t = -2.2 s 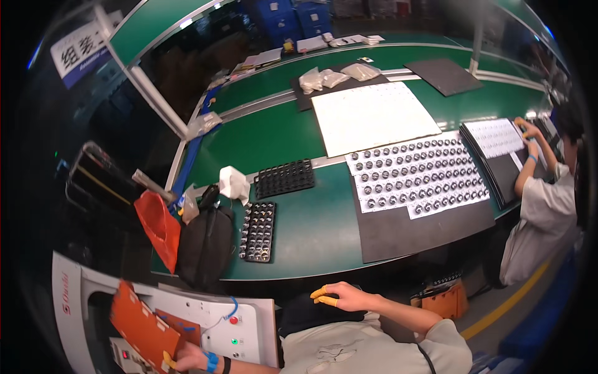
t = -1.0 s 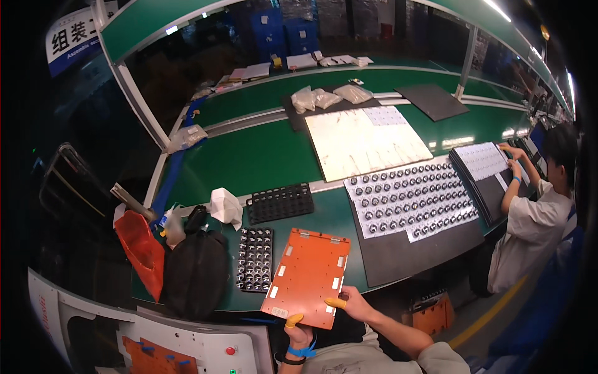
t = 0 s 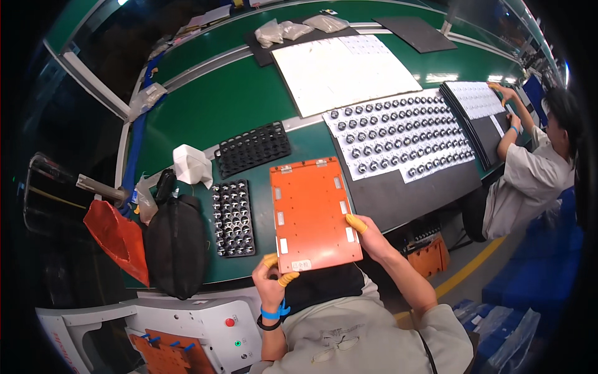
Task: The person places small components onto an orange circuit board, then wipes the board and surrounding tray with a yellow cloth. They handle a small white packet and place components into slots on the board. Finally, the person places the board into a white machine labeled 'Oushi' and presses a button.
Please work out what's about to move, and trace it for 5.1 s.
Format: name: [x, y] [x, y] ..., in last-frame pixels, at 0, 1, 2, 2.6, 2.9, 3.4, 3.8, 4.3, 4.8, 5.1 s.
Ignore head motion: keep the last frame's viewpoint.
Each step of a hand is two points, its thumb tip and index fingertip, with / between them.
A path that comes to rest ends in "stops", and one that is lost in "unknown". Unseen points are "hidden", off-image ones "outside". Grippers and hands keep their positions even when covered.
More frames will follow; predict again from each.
white square plate with black lens: hidden hidden [325, 172] [326, 169] [363, 174] [396, 199] [400, 195] [399, 178] hidden hidden
white square plate with black lens: hidden hidden [334, 195] [333, 193] [376, 198] [379, 195] [379, 195] [379, 195] [380, 195] [390, 182]
left hand: [300, 272]/[284, 259] [302, 264]/[284, 253] [303, 259]/[284, 249] [303, 256]/[284, 246] [302, 257]/[283, 248] stops
right hand: [347, 216]/[334, 221] [330, 250]/[307, 231] [317, 136]/[329, 128] [336, 165]/[344, 165] [366, 173]/[378, 170] [384, 210]/[393, 205] [400, 200]/[406, 191] [404, 182]/[402, 172] [381, 200]/[391, 194] [399, 187]/[395, 176]

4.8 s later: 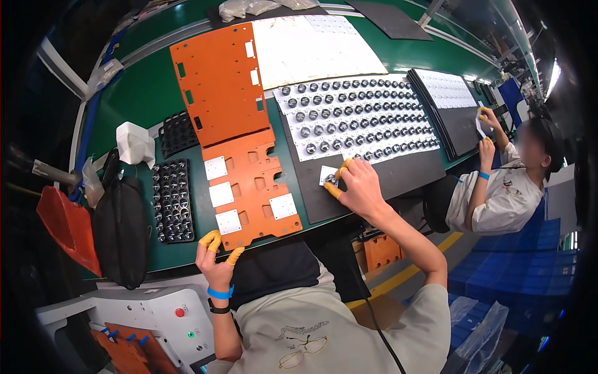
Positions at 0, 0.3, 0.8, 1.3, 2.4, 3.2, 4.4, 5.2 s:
white square plate with black lens: [330, 178] [342, 164] [341, 163] stops
white square plate with black lens: [283, 206] [283, 206] [283, 206] [283, 205] [332, 169] [332, 163] stops
white square plate with black lens: [228, 222] [228, 222] [228, 222] [228, 222] [228, 222] [230, 221] [247, 238] [312, 170]
left hand: [243, 247]/[221, 234] [243, 246]/[221, 233] [245, 247]/[223, 235] [245, 245]/[223, 234] [246, 245]/[223, 235] [225, 220]/[213, 222] [240, 204]/[251, 193] [210, 200]/[193, 192]
right hand: [332, 184]/[343, 178] [353, 170]/[349, 158] [340, 169]/[343, 159] [287, 204]/[300, 207] [335, 173]/[338, 161] [279, 217]/[286, 210] [265, 236]/[269, 217] [318, 180]/[320, 165]

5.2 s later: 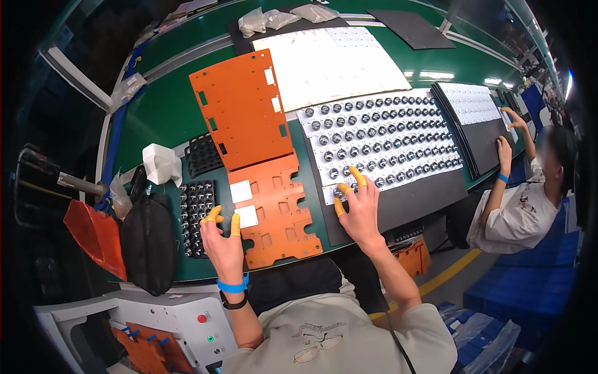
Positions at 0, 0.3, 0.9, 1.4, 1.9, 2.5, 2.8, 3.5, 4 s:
white square plate with black lens: [247, 217] [247, 217] [249, 216] [304, 260] [342, 257] [318, 260] [316, 262] [375, 231] [446, 193]
white square plate with black lens: [241, 191] [241, 191] [242, 191] [310, 223] [395, 211] [457, 172] [459, 171] stops
left hand: [236, 219]/[220, 211] [240, 213]/[225, 207] [236, 201]/[230, 201] [294, 215]/[304, 216] [350, 225]/[362, 223] [320, 230]/[334, 222] [318, 230]/[333, 223] [325, 231]/[329, 218] [258, 223]/[262, 214]
right hand: [341, 202]/[343, 188] [345, 201]/[347, 186] [345, 213]/[346, 196] [326, 231]/[330, 211] [401, 215]/[408, 205] [459, 176]/[465, 171] [460, 172]/[469, 166] [381, 236]/[389, 223] [445, 196]/[452, 190]

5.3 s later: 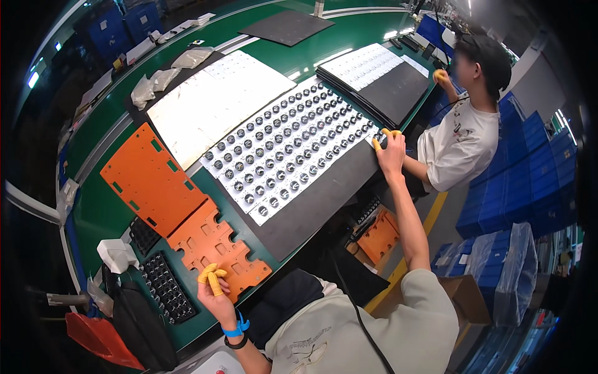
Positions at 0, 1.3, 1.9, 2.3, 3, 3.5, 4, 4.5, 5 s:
bunch of small white plates: hidden hidden hidden hidden [222, 74] [195, 129] [198, 128] [201, 124] hidden
left hand: [210, 273]/[214, 265] [212, 274]/[215, 267] [217, 274]/[218, 266] [223, 276]/[222, 268] [222, 283]/[221, 276] [222, 277]/[220, 268] [217, 273]/[216, 264] stops
right hand: [375, 141]/[385, 130] [371, 140]/[382, 128] [362, 133]/[376, 118] [238, 100]/[242, 84] [206, 86]/[218, 71] [189, 149]/[189, 127] [181, 145]/[185, 121] [176, 132]/[181, 131] [184, 129]/[182, 127]

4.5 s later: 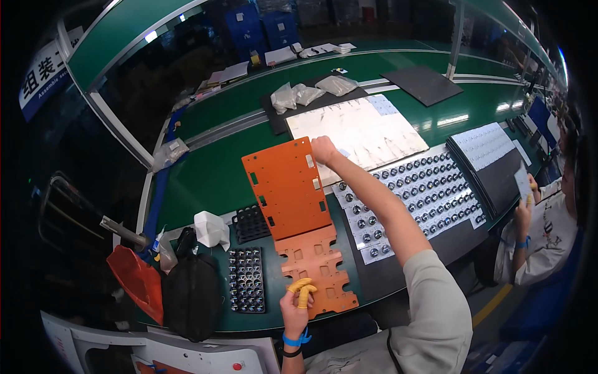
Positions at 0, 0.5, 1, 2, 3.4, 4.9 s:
right hand: [310, 150]/[314, 151] [316, 149]/[315, 147] [318, 140]/[315, 136] [320, 153]/[320, 151] [340, 158]/[332, 152] [343, 158]/[340, 153]

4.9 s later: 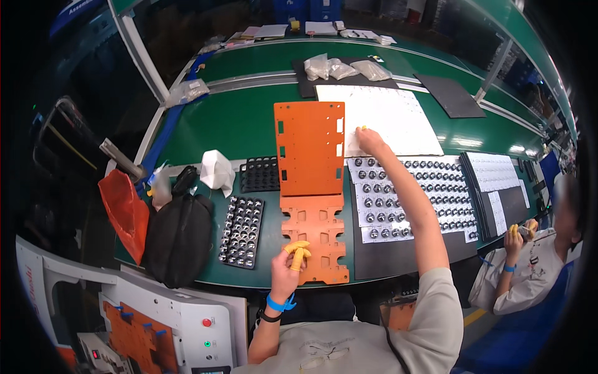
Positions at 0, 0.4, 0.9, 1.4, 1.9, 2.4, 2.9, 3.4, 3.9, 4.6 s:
bunch of small white plates: [358, 141] [358, 140] [369, 136] [369, 138] [381, 128] [334, 193] [256, 285] [249, 298] [251, 293] [275, 283]
small black round lens: hidden hidden hidden hidden hidden hidden hidden hidden [244, 258] [282, 278]
left hand: [301, 251]/[306, 245] [307, 251]/[311, 243] [309, 251]/[313, 243] [309, 252]/[313, 245] [310, 253]/[315, 246] [277, 238]/[312, 223] [239, 266]/[255, 262] [230, 284]/[246, 273] [236, 279]/[256, 272] [262, 277]/[277, 267]
right hand: [363, 138]/[360, 134] [362, 138]/[361, 132] [369, 129]/[370, 124] [373, 132]/[371, 128] [390, 123]/[387, 116] [308, 255]/[289, 239] [238, 248]/[238, 241] [229, 255]/[221, 246] [248, 267]/[247, 251] [286, 285]/[289, 271]

